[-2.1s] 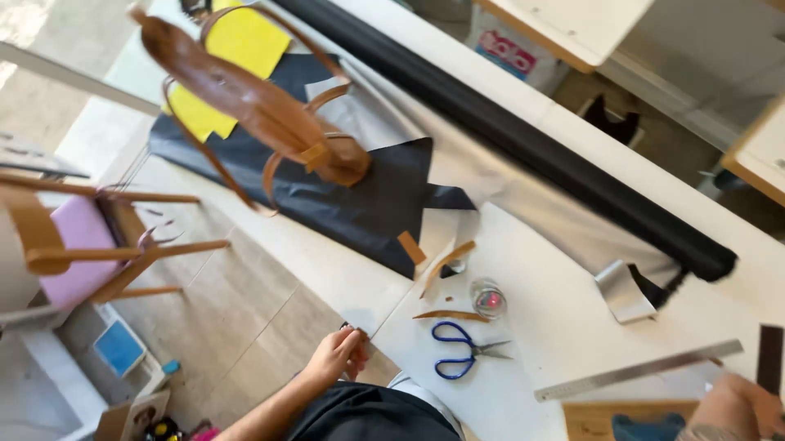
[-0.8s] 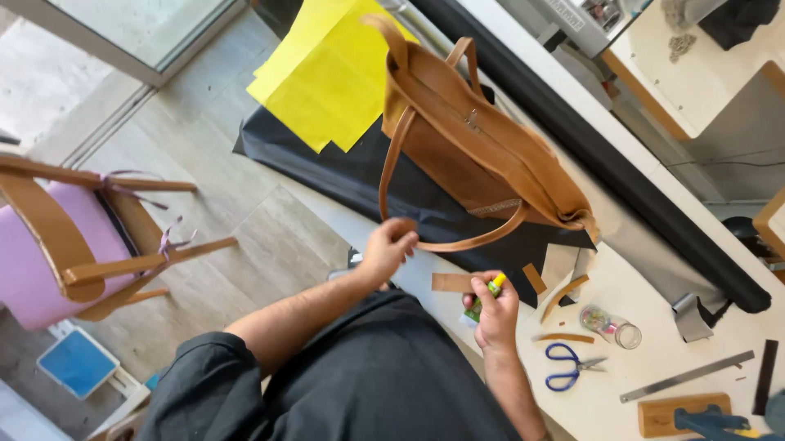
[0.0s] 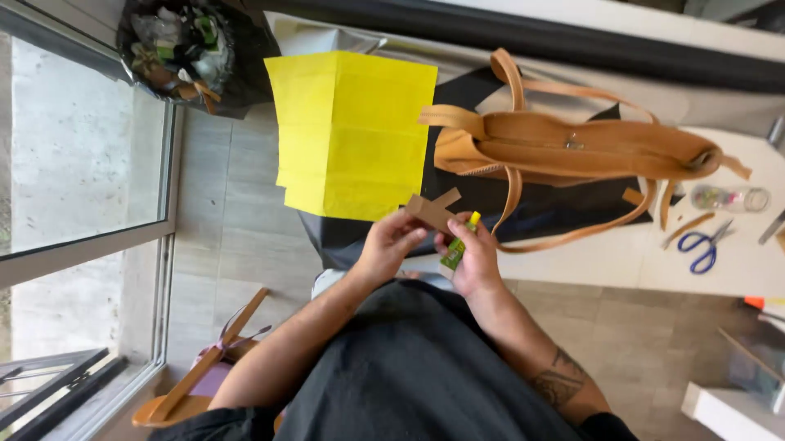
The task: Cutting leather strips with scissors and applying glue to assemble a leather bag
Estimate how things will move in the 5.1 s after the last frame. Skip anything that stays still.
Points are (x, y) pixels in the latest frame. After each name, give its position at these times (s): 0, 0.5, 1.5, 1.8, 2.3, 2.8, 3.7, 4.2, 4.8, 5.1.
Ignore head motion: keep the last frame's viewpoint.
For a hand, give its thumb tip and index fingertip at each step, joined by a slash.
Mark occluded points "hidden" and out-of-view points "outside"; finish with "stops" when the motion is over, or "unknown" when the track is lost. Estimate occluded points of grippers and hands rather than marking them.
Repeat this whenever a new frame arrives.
green glue tube: (457, 247) (395, 226) (341, 228) (363, 137) (364, 174) (377, 166) (453, 128) (514, 119) (512, 117) (457, 122)
yellow glue cap: (473, 219) (411, 197) (368, 227) (384, 142) (374, 174) (398, 170) (475, 142) (526, 122) (524, 119) (474, 121)
wide brown leather rectangle: (430, 213) (385, 204) (363, 221) (366, 150) (361, 173) (385, 161) stops
tan leather zippered bag: (577, 147) (577, 147) (577, 147) (577, 147) (486, 147) (484, 152) (508, 140) (510, 148) stops
left hand: (432, 229)/(435, 219) (372, 177)/(378, 171) (394, 108)/(401, 101) (382, 90)/(390, 92) (423, 96)/(421, 110) (416, 107)/(411, 103) (506, 83)/(507, 85) (519, 89)/(528, 91) (509, 97)/(534, 91) (510, 71)/(508, 79)
right hand: (450, 220)/(459, 219) (380, 206)/(392, 202) (348, 204)/(359, 201) (374, 111)/(379, 122) (370, 150)/(369, 159) (391, 145)/(395, 148) (478, 111)/(478, 110) (531, 91)/(530, 91) (528, 94)/(532, 90) (460, 101)/(480, 112)

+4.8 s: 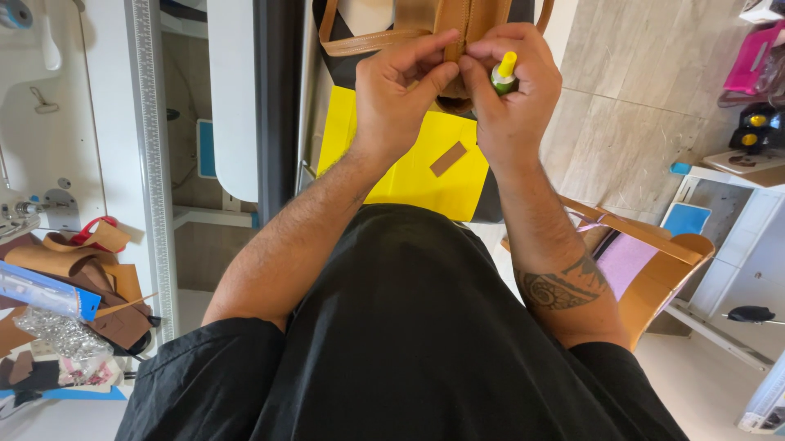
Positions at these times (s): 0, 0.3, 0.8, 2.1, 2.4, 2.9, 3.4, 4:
green glue tube: (503, 78) (486, 138) (482, 150) (479, 150) (482, 138) (489, 141) (517, 150) (483, 166)
yellow glue cap: (508, 62) (486, 117) (473, 131) (474, 140) (480, 126) (490, 133) (498, 141) hidden
tan leather zippered bag: (464, 20) (468, 28) (471, 19) outside outside outside outside outside
left hand: (457, 66)/(455, 33) (439, 76)/(455, 84) (480, 129)/(482, 121) (489, 142)/(478, 138) (493, 138)/(484, 130) (497, 128)/(477, 129) (508, 153)/(487, 137) (447, 147)/(441, 110)
right hand: (471, 51)/(472, 50) (460, 132)/(475, 108) (457, 157)/(454, 150) (469, 151)/(477, 139) (470, 142)/(483, 129) (481, 141)/(496, 131) (496, 144)/(498, 135) (477, 153)/(472, 160)

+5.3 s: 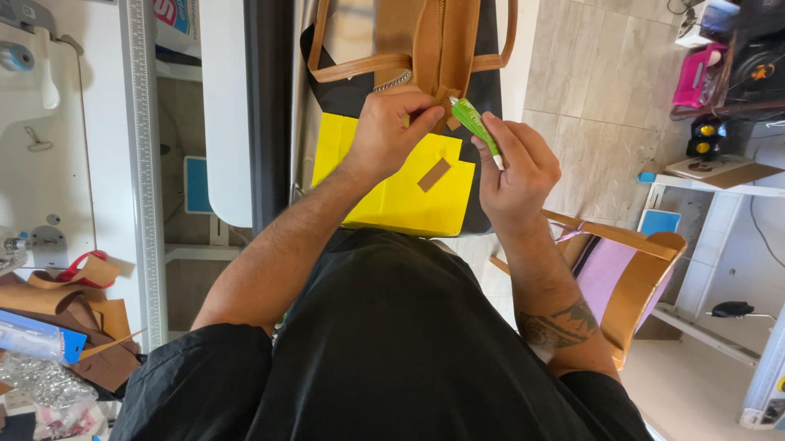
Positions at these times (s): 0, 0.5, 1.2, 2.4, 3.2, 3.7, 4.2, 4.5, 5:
green glue tube: (475, 127) (471, 130) (465, 130) (494, 121) (455, 197) (457, 199) (467, 200) stops
tan leather zippered bag: (437, 39) (433, 43) (431, 43) (439, 45) (451, 55) (447, 39) stops
left hand: (437, 107)/(440, 116) (435, 111)/(439, 119) (436, 109)/(437, 115) (438, 111)/(433, 118) (436, 98)/(422, 115) (429, 101)/(420, 121) (435, 100)/(429, 121) (437, 104)/(436, 119) (439, 106)/(445, 107)
right hand: (478, 131)/(484, 113) (471, 133)/(476, 119) (470, 131)/(474, 117) (505, 132)/(508, 115) (457, 205)/(463, 207) (462, 183)/(464, 180) (453, 105)/(452, 96) stops

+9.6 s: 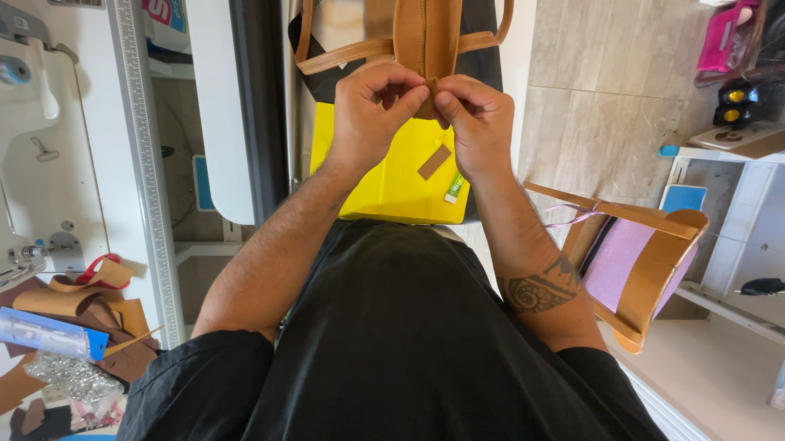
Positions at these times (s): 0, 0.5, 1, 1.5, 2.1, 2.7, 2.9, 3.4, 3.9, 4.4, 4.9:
left hand: (425, 89)/(424, 90) (420, 91)/(425, 84) (422, 92)/(422, 93) (426, 88)/(424, 95) (421, 97)/(422, 88) (425, 94)/(427, 94) (433, 102)/(433, 105) (425, 97)/(427, 93) (433, 107)/(431, 105) (426, 105)/(424, 101) (431, 108)/(427, 109)
right hand: (435, 92)/(430, 94) (427, 93)/(427, 86) (430, 96)/(427, 88) (430, 94)/(428, 87) (439, 85)/(432, 80) (429, 92)/(426, 82) (438, 92)/(432, 93) (435, 96)/(431, 83) (425, 96)/(430, 99) (433, 109)/(436, 83) (430, 95)/(431, 104)

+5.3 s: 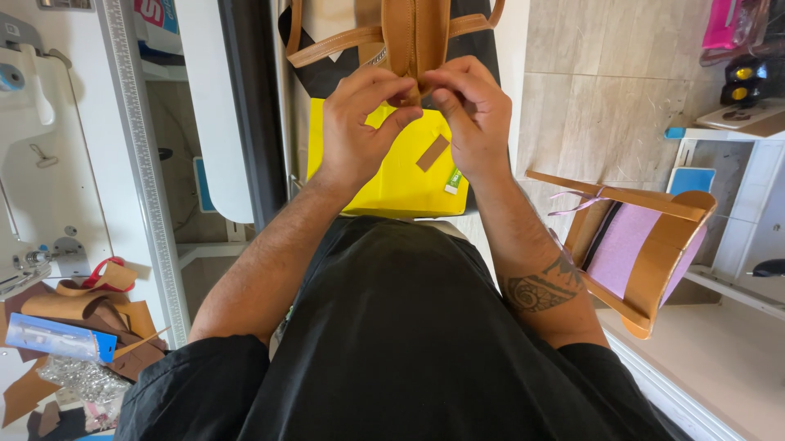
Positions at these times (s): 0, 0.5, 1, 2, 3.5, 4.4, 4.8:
wide brown leather rectangle: (432, 152) (432, 152) (429, 156) (423, 171) (415, 184) (409, 178) (401, 182)
left hand: (422, 105)/(414, 89) (413, 101)/(413, 102) (400, 140)/(396, 118) (361, 134)/(379, 173) (394, 185)/(390, 161) (393, 181)/(386, 169) (385, 186)/(381, 186)
right hand: (434, 87)/(423, 75) (498, 83)/(482, 89) (432, 161)/(445, 136) (427, 166)/(433, 158) (407, 177)/(419, 162) (414, 181)/(428, 156) (398, 206)/(417, 184)

